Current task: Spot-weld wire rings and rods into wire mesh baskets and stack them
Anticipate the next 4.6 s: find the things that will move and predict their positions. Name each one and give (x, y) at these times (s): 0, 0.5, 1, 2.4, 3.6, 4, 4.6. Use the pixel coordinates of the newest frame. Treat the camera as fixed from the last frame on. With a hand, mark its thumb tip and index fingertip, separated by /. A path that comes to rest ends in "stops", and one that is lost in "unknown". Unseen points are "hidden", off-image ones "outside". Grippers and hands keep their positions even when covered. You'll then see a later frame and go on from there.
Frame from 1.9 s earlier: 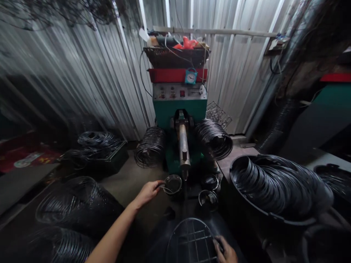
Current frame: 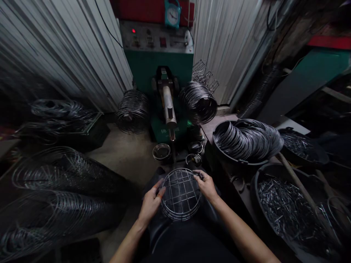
round wire mesh basket: (180, 194) (181, 194) (181, 195) (181, 195) hidden hidden (171, 193)
bunch of short metal rods: (200, 176) (201, 180) (202, 184) (208, 177) (216, 193) (208, 190) (213, 188)
left hand: (166, 186)/(164, 179) (167, 189)/(167, 182) (173, 207)/(161, 185) (183, 174)/(181, 175) unknown
right hand: (194, 175)/(192, 173) (196, 180)/(194, 176) (196, 184)/(194, 178) (208, 171)/(208, 170) (210, 194)/(209, 191) (206, 194)/(205, 188) (210, 190)/(207, 188)

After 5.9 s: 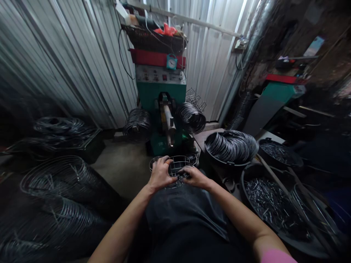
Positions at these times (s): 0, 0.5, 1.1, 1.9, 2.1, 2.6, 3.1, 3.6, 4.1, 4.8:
round wire mesh basket: (177, 171) (175, 162) (173, 157) (171, 155) (171, 155) (170, 151) (169, 151) (169, 152) (172, 161) (177, 157)
bunch of short metal rods: (184, 174) (180, 164) (177, 159) (178, 150) (181, 151) (180, 147) (198, 165) (204, 170) (206, 176) (204, 175)
left hand: (175, 177)/(174, 162) (172, 166)/(171, 154) (169, 160)/(168, 149) (170, 153)/(166, 145) (170, 153)/(166, 145) (169, 148)/(165, 141) (166, 154)/(157, 141) (165, 156)/(156, 150) (170, 166)/(158, 153) (176, 163)/(168, 148)
right hand: (182, 180)/(177, 174) (177, 168)/(174, 166) (176, 161)/(172, 160) (176, 152)/(174, 148) (179, 150)/(178, 151) (178, 146)/(176, 147) (196, 164)/(194, 161) (202, 165)/(203, 164) (205, 171)/(205, 169) (201, 175)/(199, 174)

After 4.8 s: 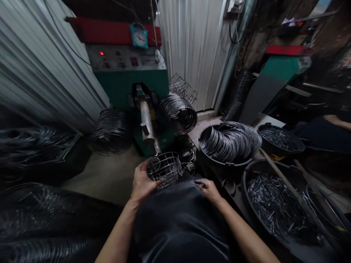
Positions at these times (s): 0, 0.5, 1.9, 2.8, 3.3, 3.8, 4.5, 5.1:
round wire mesh basket: (164, 169) (166, 173) (157, 166) (156, 158) (153, 161) (150, 164) (165, 176) (162, 172)
bunch of short metal rods: (200, 184) (175, 172) (164, 164) (185, 179) (191, 179) (195, 189) (172, 178) (168, 176)
left hand: (163, 177)/(151, 159) (167, 180)/(159, 160) (155, 169)/(149, 152) (154, 160)/(142, 148) unknown
right hand: (196, 185)/(194, 184) (174, 176)/(170, 172) (163, 166)/(157, 166) (181, 175)/(182, 173) (189, 173)/(190, 173) (193, 193)/(189, 190) (171, 181)/(166, 180) (167, 180)/(161, 179)

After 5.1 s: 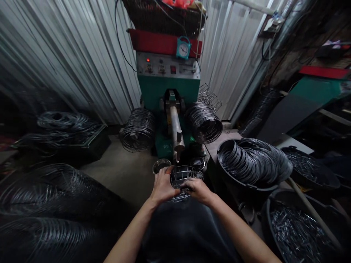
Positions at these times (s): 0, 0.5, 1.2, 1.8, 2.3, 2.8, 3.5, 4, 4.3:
round wire mesh basket: (181, 182) (175, 175) (176, 172) (176, 165) (175, 166) (178, 183) (183, 185) stops
bunch of short metal rods: (186, 188) (182, 173) (182, 168) (206, 195) (214, 193) (213, 201) (192, 185) (188, 188) (187, 189)
left hand: (177, 189)/(174, 167) (175, 175)/(171, 157) (175, 170)/(170, 155) (176, 163)/(169, 150) (170, 174)/(158, 161) (175, 190)/(165, 169) (181, 191)/(177, 169) (179, 190)/(176, 167) (178, 189)/(174, 167)
right hand: (185, 191)/(179, 188) (182, 177)/(176, 175) (182, 172)/(176, 169) (205, 194)/(204, 191) (215, 188)/(215, 187) (209, 202)/(207, 200) (189, 187)/(184, 186) (186, 189)/(180, 186) (184, 191)/(179, 187)

